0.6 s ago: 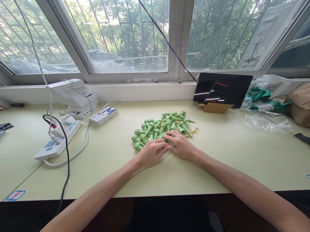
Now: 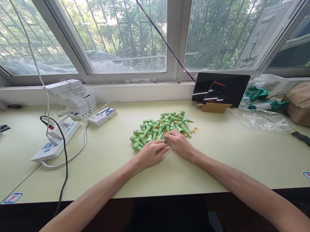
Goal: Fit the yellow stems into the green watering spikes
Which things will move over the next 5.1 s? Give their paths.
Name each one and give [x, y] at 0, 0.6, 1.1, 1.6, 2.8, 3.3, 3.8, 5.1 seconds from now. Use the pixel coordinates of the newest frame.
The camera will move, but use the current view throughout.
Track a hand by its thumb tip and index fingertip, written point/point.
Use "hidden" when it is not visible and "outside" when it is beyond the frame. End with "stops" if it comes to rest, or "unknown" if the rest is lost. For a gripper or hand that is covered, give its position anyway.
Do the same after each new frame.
green watering spike: [165, 139] [166, 136] [162, 137] [161, 138] [160, 141] stops
left hand: [167, 148]/[163, 154] [165, 144]/[166, 146] [165, 141]/[162, 133] [165, 142]/[165, 134] stops
right hand: [168, 138]/[163, 140] [173, 134]/[166, 132] [170, 140]/[161, 138] [169, 142]/[161, 139] [167, 143]/[165, 143] [168, 142]/[166, 144] [173, 141]/[168, 144] [175, 142]/[167, 144]

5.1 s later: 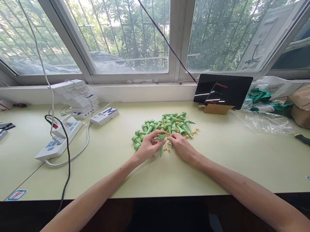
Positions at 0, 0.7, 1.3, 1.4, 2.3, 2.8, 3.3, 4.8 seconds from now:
green watering spike: [161, 142] [160, 143] [161, 142] [161, 142] [161, 142] [163, 143] [163, 145] [167, 146]
left hand: [167, 141]/[167, 134] [166, 140]/[166, 135] [164, 136]/[166, 130] [164, 136]/[165, 130] [161, 132]/[165, 130] [162, 134]/[160, 134] [164, 136]/[166, 134] [169, 143]/[170, 137]
right hand: [176, 143]/[168, 145] [176, 143]/[170, 148] [174, 141]/[168, 144] [174, 139]/[168, 142] [174, 136]/[170, 138] stops

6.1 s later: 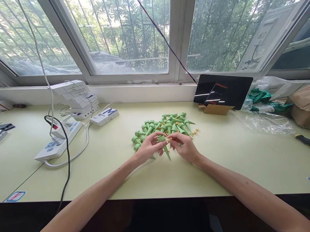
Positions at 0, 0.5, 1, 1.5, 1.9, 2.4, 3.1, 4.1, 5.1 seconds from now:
right hand: [170, 141]/[168, 140] [171, 139]/[169, 140] [170, 139]/[171, 144] [170, 141]/[168, 142] [170, 140]/[169, 144] [170, 140]/[170, 145] [170, 143]/[168, 145] [170, 144]/[170, 148] [170, 144]/[172, 152]

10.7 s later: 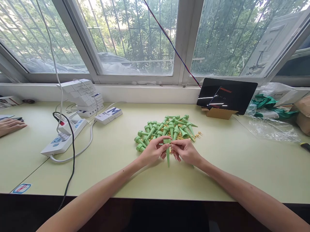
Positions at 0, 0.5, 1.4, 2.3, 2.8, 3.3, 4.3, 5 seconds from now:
green watering spike: [168, 151] [167, 148] [167, 151] [167, 163] stops
left hand: [170, 145]/[172, 140] [169, 140]/[171, 136] [167, 142]/[169, 141] [169, 152]/[169, 153] [160, 136]/[158, 140] [163, 139]/[161, 143] [168, 147]/[168, 150] [168, 148]/[167, 151]
right hand: [170, 145]/[172, 154] [172, 142]/[172, 150] [171, 143]/[175, 153] [174, 141]/[178, 149] [175, 140]/[179, 148] [174, 141]/[178, 149] [171, 138]/[170, 137] [172, 139]/[171, 140]

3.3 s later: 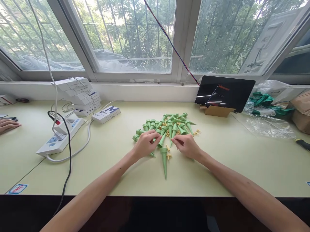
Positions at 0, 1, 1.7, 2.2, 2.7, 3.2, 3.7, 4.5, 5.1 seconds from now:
left hand: [161, 137]/[159, 142] [166, 146]/[166, 149] [165, 146]/[165, 149] [165, 146]/[165, 149] [165, 145]/[165, 149] [165, 146]/[165, 149] [166, 146]/[165, 149] [167, 149]/[165, 151] [167, 152]/[163, 152]
right hand: [172, 140]/[176, 147] [169, 136]/[168, 135] [170, 138]/[169, 138] [170, 139]/[169, 138] [169, 139]/[167, 138] [170, 139]/[168, 139] [171, 139]/[169, 140] [172, 138]/[171, 141] [170, 140]/[168, 142]

